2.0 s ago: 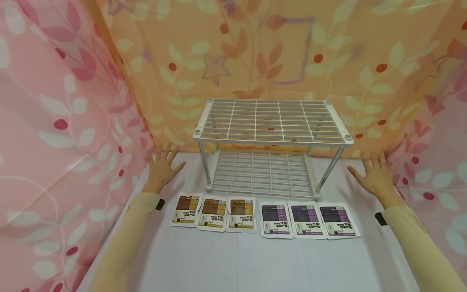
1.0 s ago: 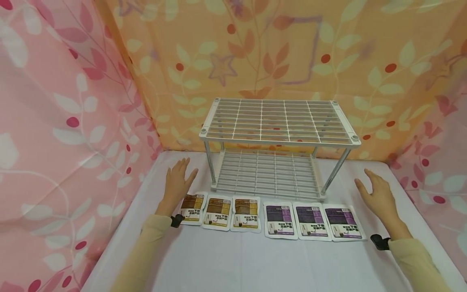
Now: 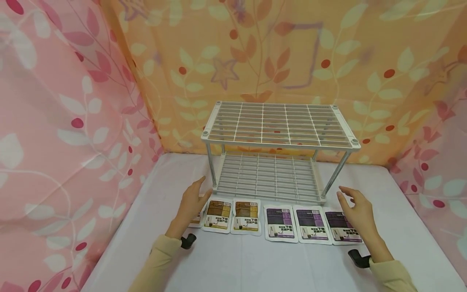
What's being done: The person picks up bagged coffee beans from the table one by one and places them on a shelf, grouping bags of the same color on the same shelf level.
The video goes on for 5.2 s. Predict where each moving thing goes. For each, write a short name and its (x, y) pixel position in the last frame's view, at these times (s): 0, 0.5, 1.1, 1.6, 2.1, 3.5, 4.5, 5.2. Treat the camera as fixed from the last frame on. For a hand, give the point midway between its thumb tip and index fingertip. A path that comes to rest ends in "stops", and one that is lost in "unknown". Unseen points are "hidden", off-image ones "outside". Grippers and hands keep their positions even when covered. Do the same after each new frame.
brown and yellow coffee bag: (247, 217) (247, 217) (247, 217) (247, 217) (248, 216) (249, 210) (264, 198) (278, 192)
left hand: (207, 184) (220, 195) (234, 208) (238, 213) (239, 215) (241, 213) (255, 202) (268, 195)
right hand: (341, 192) (314, 197) (281, 207) (267, 213) (257, 220) (257, 217) (272, 206) (287, 200)

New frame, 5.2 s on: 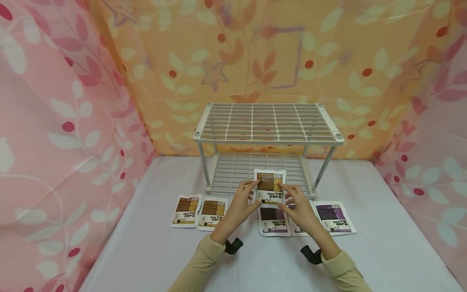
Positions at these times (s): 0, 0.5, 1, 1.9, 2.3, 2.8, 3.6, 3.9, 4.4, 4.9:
brown and yellow coffee bag: (269, 187) (277, 181) (286, 172) (300, 162) (302, 157) (305, 147) (310, 132) (310, 130) (311, 126) (312, 125)
left hand: (260, 191) (268, 187) (275, 179) (290, 174) (296, 172) (299, 164) (305, 146) (307, 141) (310, 134) (311, 132)
right hand: (279, 195) (287, 190) (296, 182) (314, 175) (316, 170) (319, 164) (325, 145) (325, 141) (327, 134) (327, 132)

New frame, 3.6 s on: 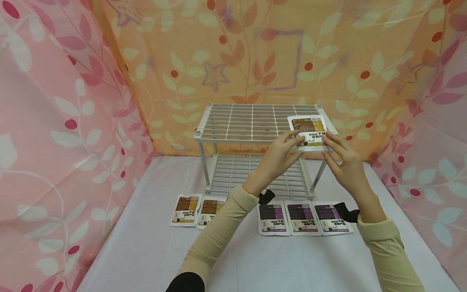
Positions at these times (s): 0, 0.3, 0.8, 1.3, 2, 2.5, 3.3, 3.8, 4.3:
brown and yellow coffee bag: (309, 132) (309, 130) (310, 126) stops
left hand: (305, 145) (307, 141) (310, 134) (310, 132) (307, 133) (301, 136) (293, 147) (284, 155) (273, 160)
right hand: (324, 145) (324, 141) (326, 134) (325, 132) (321, 131) (315, 134) (302, 146) (295, 153) (290, 160)

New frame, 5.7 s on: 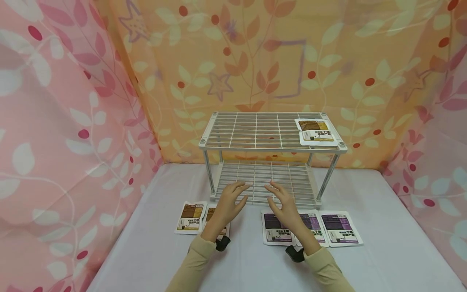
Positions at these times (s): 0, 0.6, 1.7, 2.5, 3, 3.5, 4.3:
brown and yellow coffee bag: (216, 221) (216, 221) (216, 221) (219, 221) (223, 221) (228, 218) (236, 215)
left hand: (248, 192) (234, 203) (219, 219) (225, 222) (229, 221) (228, 221) (231, 217)
right hand: (266, 194) (254, 205) (234, 220) (229, 223) (230, 221) (235, 220) (245, 220)

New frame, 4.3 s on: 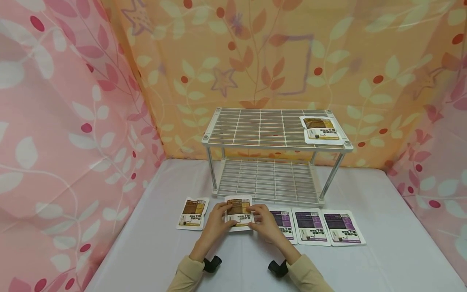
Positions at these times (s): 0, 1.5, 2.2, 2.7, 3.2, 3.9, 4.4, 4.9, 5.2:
brown and yellow coffee bag: (239, 213) (258, 200) (261, 194) (263, 189) (267, 184) (269, 179) (268, 172) (270, 165) (270, 159)
left hand: (233, 214) (248, 201) (252, 197) (253, 193) (256, 189) (257, 185) (257, 180) (258, 176) (258, 174)
right hand: (247, 218) (268, 206) (272, 201) (274, 197) (278, 193) (280, 187) (281, 183) (283, 179) (282, 177)

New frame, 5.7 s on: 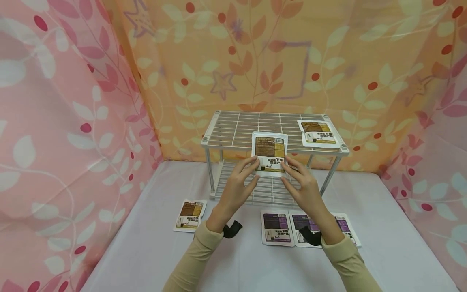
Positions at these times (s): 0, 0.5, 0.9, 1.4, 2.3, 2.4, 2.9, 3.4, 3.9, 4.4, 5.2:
brown and yellow coffee bag: (269, 153) (269, 146) (270, 142) (270, 138) (270, 134) stops
left hand: (259, 170) (259, 162) (260, 156) (261, 150) (264, 143) (265, 143) (265, 144) (263, 149) (259, 158) (255, 169) (235, 183)
right hand: (281, 172) (280, 164) (280, 159) (280, 153) (277, 145) (277, 145) (276, 144) (273, 150) (268, 157) (263, 169) (247, 187)

